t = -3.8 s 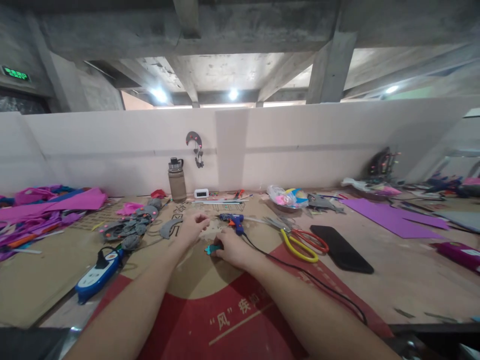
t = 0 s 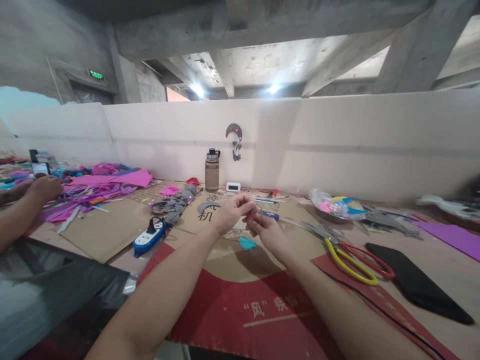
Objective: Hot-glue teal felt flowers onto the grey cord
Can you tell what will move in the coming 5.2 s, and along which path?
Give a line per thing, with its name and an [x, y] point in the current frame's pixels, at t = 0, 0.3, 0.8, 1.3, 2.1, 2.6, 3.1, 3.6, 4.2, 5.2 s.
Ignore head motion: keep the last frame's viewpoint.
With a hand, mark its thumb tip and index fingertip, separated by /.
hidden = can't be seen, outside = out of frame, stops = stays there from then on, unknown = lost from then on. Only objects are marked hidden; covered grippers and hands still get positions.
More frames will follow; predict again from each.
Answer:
grey cord bundle: [245, 218] [238, 221] [235, 211] [229, 221] [234, 215] [230, 213] [237, 205] [249, 212] [228, 264] [239, 264]
left hand: [256, 203]/[254, 208] [244, 195]/[247, 208] [235, 194]/[234, 205] unknown
right hand: [247, 219]/[246, 223] [253, 212]/[245, 219] [265, 203]/[258, 215] [265, 203]/[259, 203] [246, 217]/[242, 221] [247, 225]/[242, 228] [282, 210]/[278, 212] [341, 232]/[343, 247] [234, 247]/[239, 255] [253, 230]/[247, 238]

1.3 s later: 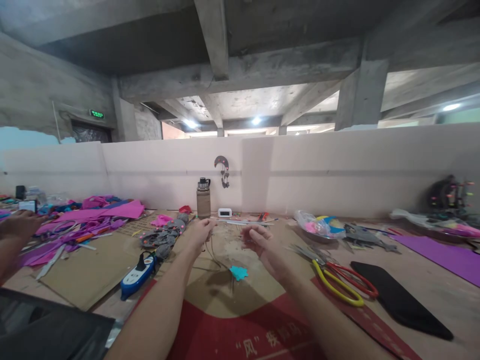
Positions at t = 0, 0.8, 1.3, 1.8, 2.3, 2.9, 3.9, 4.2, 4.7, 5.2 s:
grey cord bundle: [219, 250] [225, 244] [221, 242] [224, 234] [238, 240] [222, 299] [231, 296] [234, 302] [223, 293] [225, 303]
right hand: [250, 231]/[246, 231] [235, 245]/[233, 249] [235, 253]/[232, 257] [262, 237]/[260, 239] [301, 254]/[310, 268] [226, 278]/[231, 286] [240, 258]/[236, 266] [236, 275]/[231, 284] [221, 297]/[221, 307] [227, 272]/[227, 280]

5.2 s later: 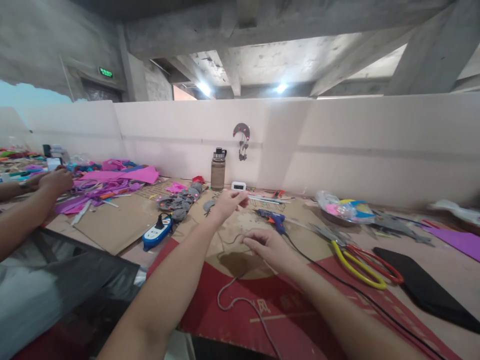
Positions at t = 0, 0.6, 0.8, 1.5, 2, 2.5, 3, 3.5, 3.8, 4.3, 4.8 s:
grey cord bundle: [239, 265] [232, 271] [228, 259] [225, 250] [226, 189] [256, 204] [257, 207] [250, 213] [250, 213] [255, 220] [251, 219]
small grey yarn ball: [178, 215] [178, 215] [178, 215] [205, 200] [230, 185] [264, 202] [261, 205] [253, 206] [254, 204] [262, 208] [247, 206]
left hand: [247, 193]/[249, 202] [252, 203]/[251, 209] [234, 199]/[233, 203] [186, 213]/[182, 205] [229, 195]/[227, 181] [259, 210]/[263, 199] [261, 216]/[258, 199] [254, 214]/[245, 199] [254, 213]/[252, 197] [253, 225]/[265, 200] [246, 218]/[244, 199]
right hand: [243, 239]/[241, 246] [239, 257]/[236, 262] [242, 247]/[240, 253] [244, 249]/[241, 253] [253, 226]/[248, 224] [263, 215]/[265, 209] [265, 214]/[268, 214] [255, 227]/[257, 229] [262, 215]/[264, 211] [263, 214]/[268, 213] [256, 219]/[260, 214]

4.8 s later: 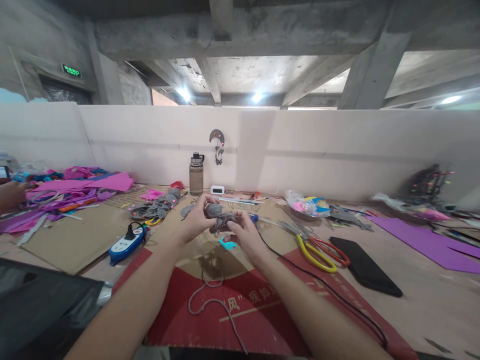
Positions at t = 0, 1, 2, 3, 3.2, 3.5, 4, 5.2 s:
grey cord bundle: [223, 223] [164, 271] [182, 259] stops
small grey yarn ball: [213, 211] [169, 201] hidden hidden hidden [180, 210] stops
teal felt flower: [230, 245] [230, 245] [230, 245] [230, 245] [230, 245] [230, 243] [231, 240] [236, 218]
left hand: [218, 222]/[216, 204] [178, 204]/[173, 201] [200, 208]/[199, 212] [206, 212]/[205, 215] [206, 209]/[205, 213] [211, 208]/[210, 213] [235, 235]/[237, 235] [235, 215]/[234, 214]
right hand: [226, 222]/[231, 217] [168, 262]/[168, 250] [216, 247]/[214, 247] [198, 266]/[199, 252] [195, 269]/[192, 272] [213, 248]/[204, 244] [239, 238]/[242, 246] [237, 217]/[236, 219]

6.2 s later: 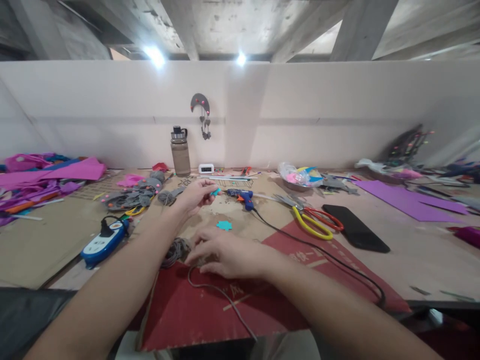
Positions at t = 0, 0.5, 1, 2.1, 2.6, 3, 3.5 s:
teal felt flower: [215, 192] [208, 192] [217, 207] [209, 208] [209, 206] [220, 203] [224, 198]
left hand: [220, 186]/[215, 186] [217, 184]/[211, 186] [230, 197]/[230, 205] [226, 200]/[223, 206] [224, 198]/[218, 203] [229, 193]/[232, 200] [230, 199]/[225, 192]
right hand: [203, 269]/[191, 266] [213, 222]/[215, 223] [240, 188]/[238, 186] [267, 175]/[260, 173] [244, 202]/[240, 198] [232, 201]/[231, 201] [242, 191]/[241, 196]

